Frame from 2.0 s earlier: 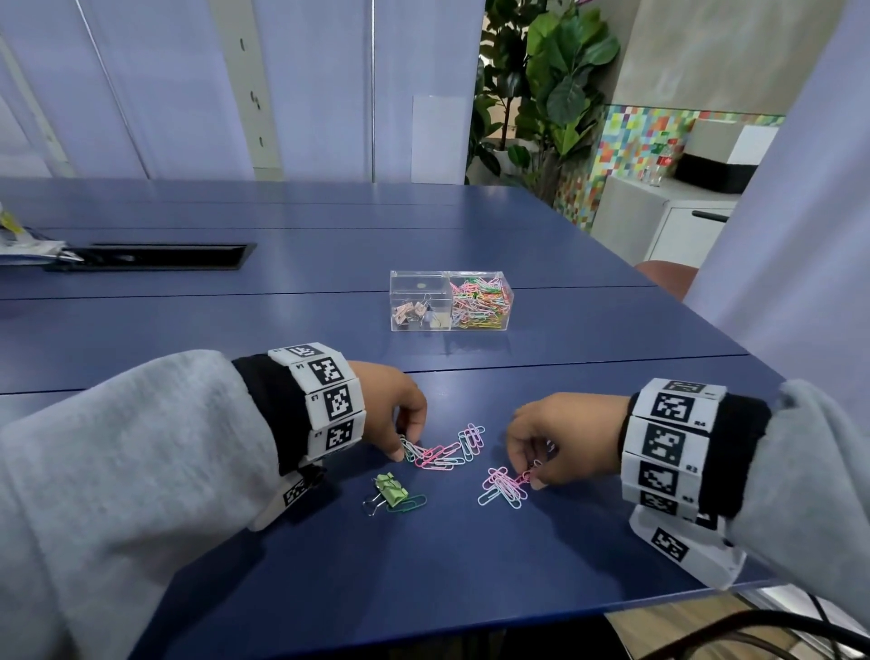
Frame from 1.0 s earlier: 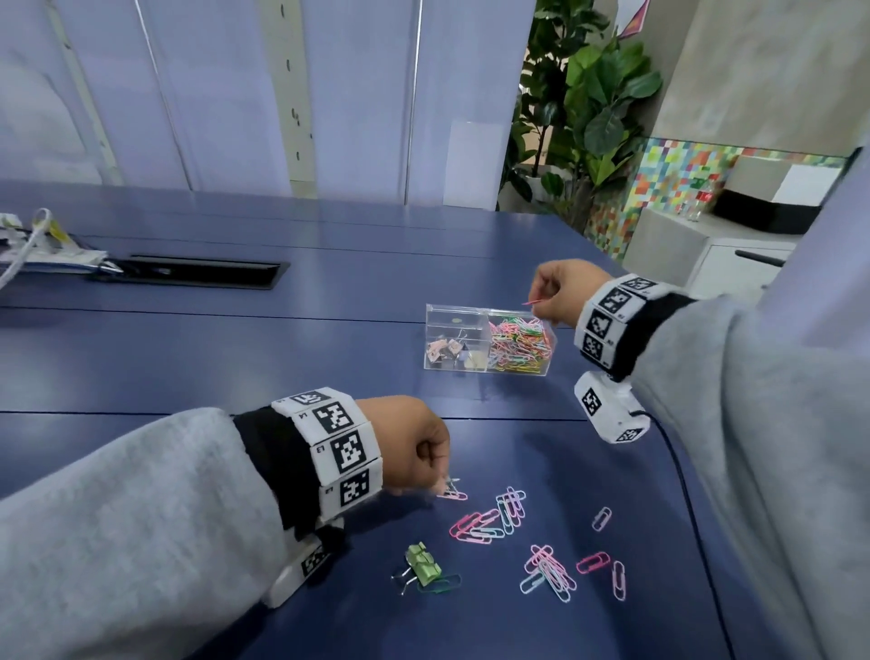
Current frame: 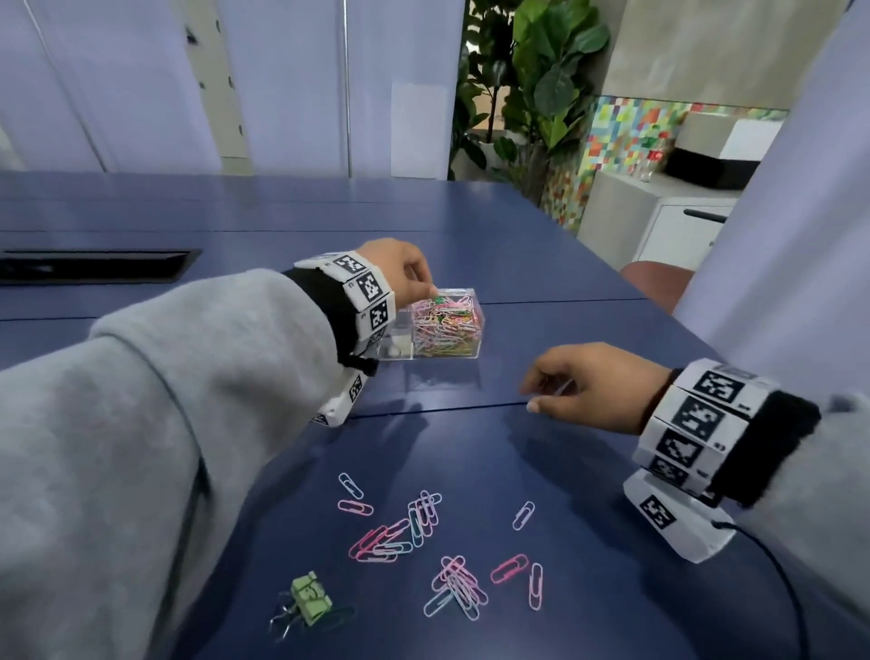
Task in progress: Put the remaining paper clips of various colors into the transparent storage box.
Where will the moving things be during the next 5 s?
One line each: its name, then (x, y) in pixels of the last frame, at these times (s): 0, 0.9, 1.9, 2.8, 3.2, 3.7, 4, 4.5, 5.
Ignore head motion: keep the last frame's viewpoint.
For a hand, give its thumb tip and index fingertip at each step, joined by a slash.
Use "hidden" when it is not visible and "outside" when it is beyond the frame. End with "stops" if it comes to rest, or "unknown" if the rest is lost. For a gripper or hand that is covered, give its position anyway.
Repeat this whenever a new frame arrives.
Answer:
bunch of pink and pastel paper clips: (457, 587) (457, 587) (475, 556) (457, 292) hidden hidden hidden hidden hidden
bunch of pink, white and blue paper clips: (398, 531) (414, 528) (373, 493) (396, 269) hidden hidden hidden hidden hidden
small bunch of pink and blue paper clips: hidden hidden (378, 530) (378, 530) (378, 530) (378, 530) (378, 530) (396, 540) (380, 536)
left hand: (439, 288)/(429, 286) (397, 551)/(464, 487) (367, 490)/(366, 485) (402, 274)/(390, 264) (448, 274)/(431, 287) (380, 502)/(407, 466) (363, 544)/(434, 489) (391, 579)/(424, 516) (383, 560)/(380, 549)
right hand: (524, 402)/(516, 390) (485, 612)/(440, 544) (485, 565)/(464, 562) (456, 297)/(452, 289) (482, 356)/(469, 345) (505, 555)/(468, 502) (495, 563)/(441, 515) (425, 646)/(395, 561) (447, 586)/(424, 587)

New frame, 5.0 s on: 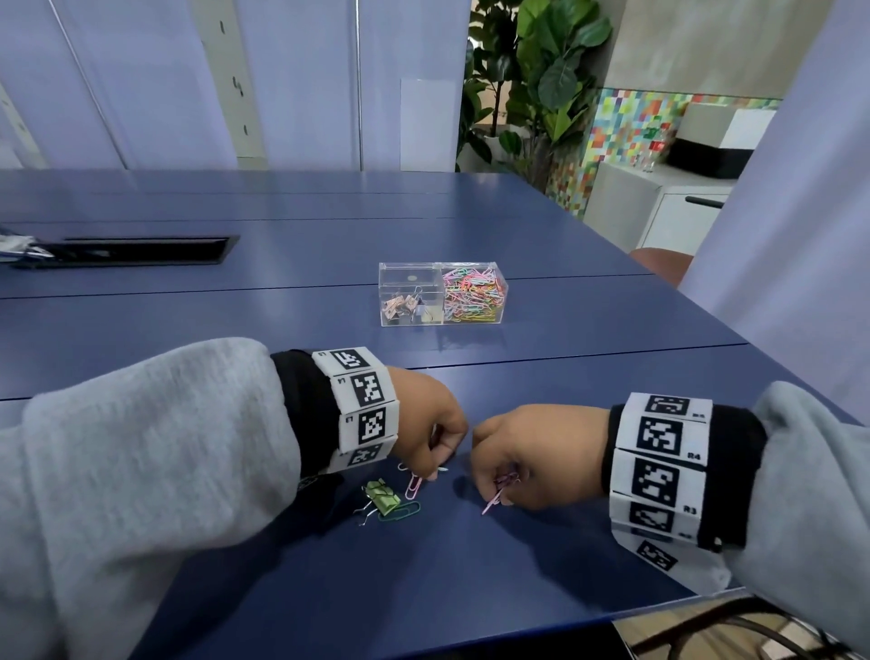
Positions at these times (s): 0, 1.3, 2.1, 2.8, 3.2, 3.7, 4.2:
bunch of mostly pink paper clips: (500, 490) (480, 255) hidden hidden hidden hidden hidden
small bunch of pink and blue paper clips: (434, 453) (406, 268) hidden hidden hidden hidden hidden
dark pink paper clip: hidden (529, 479) (529, 479) (516, 475) (478, 475) (454, 483) (458, 508)
light pink paper clip: hidden (443, 453) (443, 453) (443, 453) (442, 455) (454, 482) (458, 508)
left hand: (436, 473)/(436, 459) (413, 283)/(422, 275) (449, 304)/(460, 290) (427, 492)/(389, 450) (412, 471)/(411, 455) (424, 479)/(416, 460) (370, 417)/(363, 421)
right hand: (492, 487)/(472, 491) (488, 248)/(481, 251) (518, 316)/(496, 314) (516, 478)/(502, 471) (471, 461)/(439, 446) (462, 477)/(451, 476) (465, 499)/(461, 495)

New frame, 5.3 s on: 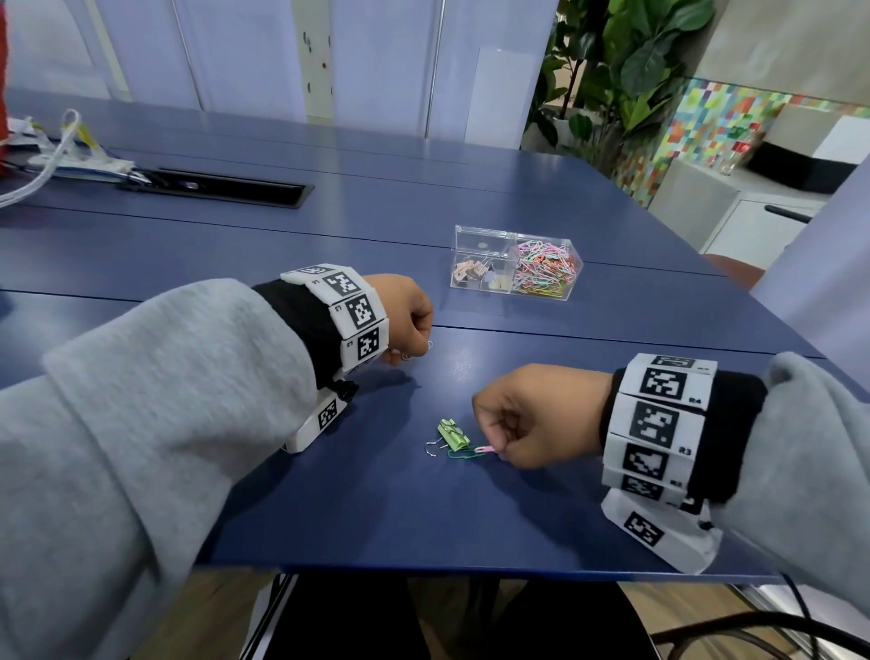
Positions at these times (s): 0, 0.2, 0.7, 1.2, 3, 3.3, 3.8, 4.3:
green binder clip: (453, 434) (453, 434) (453, 434) (453, 434) hidden hidden hidden (447, 269)
dark pink paper clip: (485, 449) (481, 453) (467, 450) hidden hidden hidden hidden hidden
light pink paper clip: (485, 449) (481, 453) (467, 450) hidden hidden hidden hidden hidden
right hand: (500, 446)/(498, 442) (488, 455)/(469, 434) (474, 450)/(461, 446) (559, 272)/(561, 268) unknown

